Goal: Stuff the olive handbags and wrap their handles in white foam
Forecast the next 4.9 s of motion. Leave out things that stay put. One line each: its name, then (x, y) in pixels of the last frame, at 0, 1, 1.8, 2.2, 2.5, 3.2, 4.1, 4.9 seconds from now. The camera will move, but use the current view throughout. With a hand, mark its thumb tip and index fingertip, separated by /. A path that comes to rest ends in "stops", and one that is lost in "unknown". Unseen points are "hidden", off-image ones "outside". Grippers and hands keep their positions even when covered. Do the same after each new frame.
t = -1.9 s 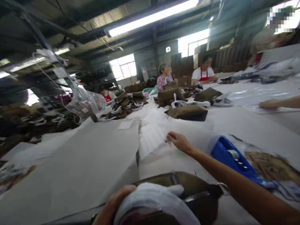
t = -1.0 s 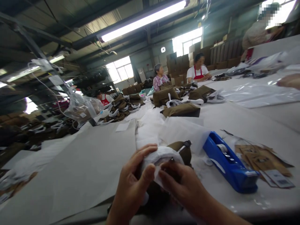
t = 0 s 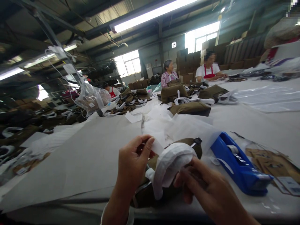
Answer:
olive handbag with white-wrapped handles: (166, 174) (170, 184) (174, 185) (175, 186) (162, 172) (166, 167) (174, 149) (168, 151)
white serrated paper strip: (158, 148) (174, 150) (174, 149) (173, 147) (144, 139) (158, 149) (159, 137) (154, 153)
left hand: (153, 140)/(155, 141) (161, 139)/(161, 135) (167, 153)/(177, 150) (169, 145)/(163, 131) (143, 132)/(140, 131) (151, 131)/(146, 128) (156, 135)/(159, 125) (166, 182)/(174, 176)
right hand: (179, 172)/(178, 173) (178, 158)/(172, 160) (168, 153)/(173, 163) (178, 147)/(178, 145) (170, 167)/(168, 168) (171, 165)/(165, 166) (213, 164)/(208, 160) (211, 187)/(201, 184)

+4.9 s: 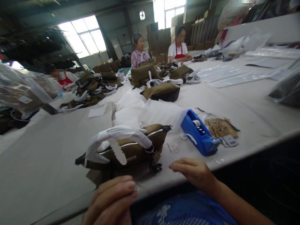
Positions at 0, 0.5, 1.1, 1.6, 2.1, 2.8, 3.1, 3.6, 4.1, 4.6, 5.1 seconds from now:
left hand: (130, 188)/(138, 179) (167, 180)/(171, 184) (161, 176)/(164, 177) (150, 163)/(145, 157) (149, 163)/(146, 156) (147, 155)/(148, 152) (149, 150)/(148, 152) unknown
right hand: (180, 167)/(171, 167) (195, 155)/(193, 154) (174, 172)/(168, 173) (168, 154)/(165, 154) (163, 154)/(159, 153) (159, 150)/(153, 150) (159, 149)/(151, 149) (157, 149)/(149, 147) (170, 151)/(171, 152) (166, 158)/(165, 159) (162, 162)/(163, 158)

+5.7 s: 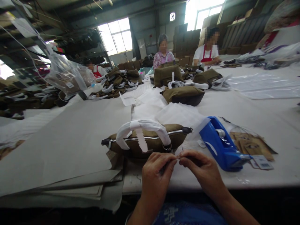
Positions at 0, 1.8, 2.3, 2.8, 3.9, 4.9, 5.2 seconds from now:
white foam sheet: hidden (182, 109) (191, 163) (182, 163) (199, 187) (176, 165) (172, 169)
left hand: (174, 161)/(177, 161) (164, 166)/(159, 155) (171, 166)/(164, 155) unknown
right hand: (179, 160)/(180, 158) (185, 119)/(190, 124) (200, 167)/(191, 164) (199, 173)/(189, 169) (204, 181)/(193, 172) (175, 163)/(170, 158) (174, 161)/(168, 155)

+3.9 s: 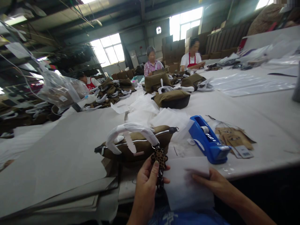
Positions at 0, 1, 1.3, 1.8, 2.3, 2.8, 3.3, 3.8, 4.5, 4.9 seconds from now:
white foam sheet: (187, 181) (165, 163) (161, 167) (163, 165) (166, 173) (158, 162) (158, 158) (157, 159) (155, 162) (154, 160)
left hand: (159, 161)/(160, 156) (162, 165)/(165, 170) (141, 172)/(141, 170) (160, 164)/(160, 162) (160, 163)/(160, 161) (158, 167)/(153, 154) (155, 168)/(148, 151) (151, 166)/(147, 155) (146, 167)/(148, 155) (148, 165)/(149, 154)
right hand: (191, 175)/(183, 169) (163, 161)/(160, 157) (161, 159)/(158, 154) (161, 159)/(161, 155) (170, 164)/(167, 163) (159, 165)/(163, 166) (157, 158)/(164, 167) (155, 160)/(164, 168) (156, 158)/(162, 167) (154, 159)/(162, 170)

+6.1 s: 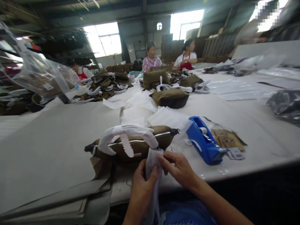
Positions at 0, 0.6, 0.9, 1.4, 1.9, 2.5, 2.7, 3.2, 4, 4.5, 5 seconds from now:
white foam sheet: (153, 172) (154, 168) (154, 167) (154, 168) (153, 173) (154, 175) (155, 176) (159, 175) (158, 165) (158, 179) (155, 180)
piece of clear tape: hidden hidden (226, 147) (224, 161) (196, 170) (157, 156) hidden hidden hidden hidden hidden
left hand: (159, 164)/(157, 161) (159, 161)/(155, 160) (158, 161)/(154, 159) (159, 160)/(154, 158) (158, 162)/(155, 159) (158, 163)/(156, 161) (158, 165)/(158, 160) (162, 163)/(161, 160) (162, 159)/(158, 157) (156, 177)/(158, 172) (159, 185)/(155, 180)
right hand: (160, 158)/(162, 168) (212, 138)/(210, 140) (231, 144)/(229, 142) (224, 157)/(222, 160) (199, 169)/(196, 172) (157, 154)/(163, 161) (156, 155)/(165, 162) (163, 160)/(155, 155) (163, 192)/(163, 188) (161, 182)/(162, 186) (204, 151)/(202, 144)

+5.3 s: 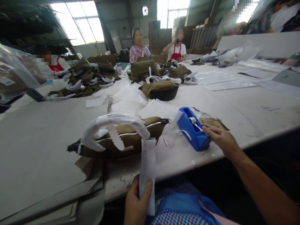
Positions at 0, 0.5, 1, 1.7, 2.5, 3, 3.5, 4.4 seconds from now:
olive handbag with white-wrapped handles: (122, 139) (122, 139) (122, 139) (122, 139) (122, 139) (124, 139) (129, 141) (128, 129)
white foam sheet: (148, 174) (148, 173) (148, 173) (149, 175) (148, 178) (155, 164) (161, 147) hidden
piece of clear tape: hidden (214, 140) (189, 164) (150, 181) hidden hidden hidden hidden
left hand: (151, 179)/(148, 174) (151, 178)/(147, 174) (152, 179)/(148, 174) (152, 185)/(150, 178) (148, 186)/(138, 171) (151, 178)/(136, 163) (191, 157)/(198, 152) (204, 112)/(203, 110)
right hand: (203, 128)/(201, 130) (216, 143)/(214, 144) (190, 165)/(190, 171) (149, 180)/(155, 187) (163, 170)/(159, 166) (158, 172)/(152, 152) (226, 120)/(223, 117) (219, 108)/(215, 110)

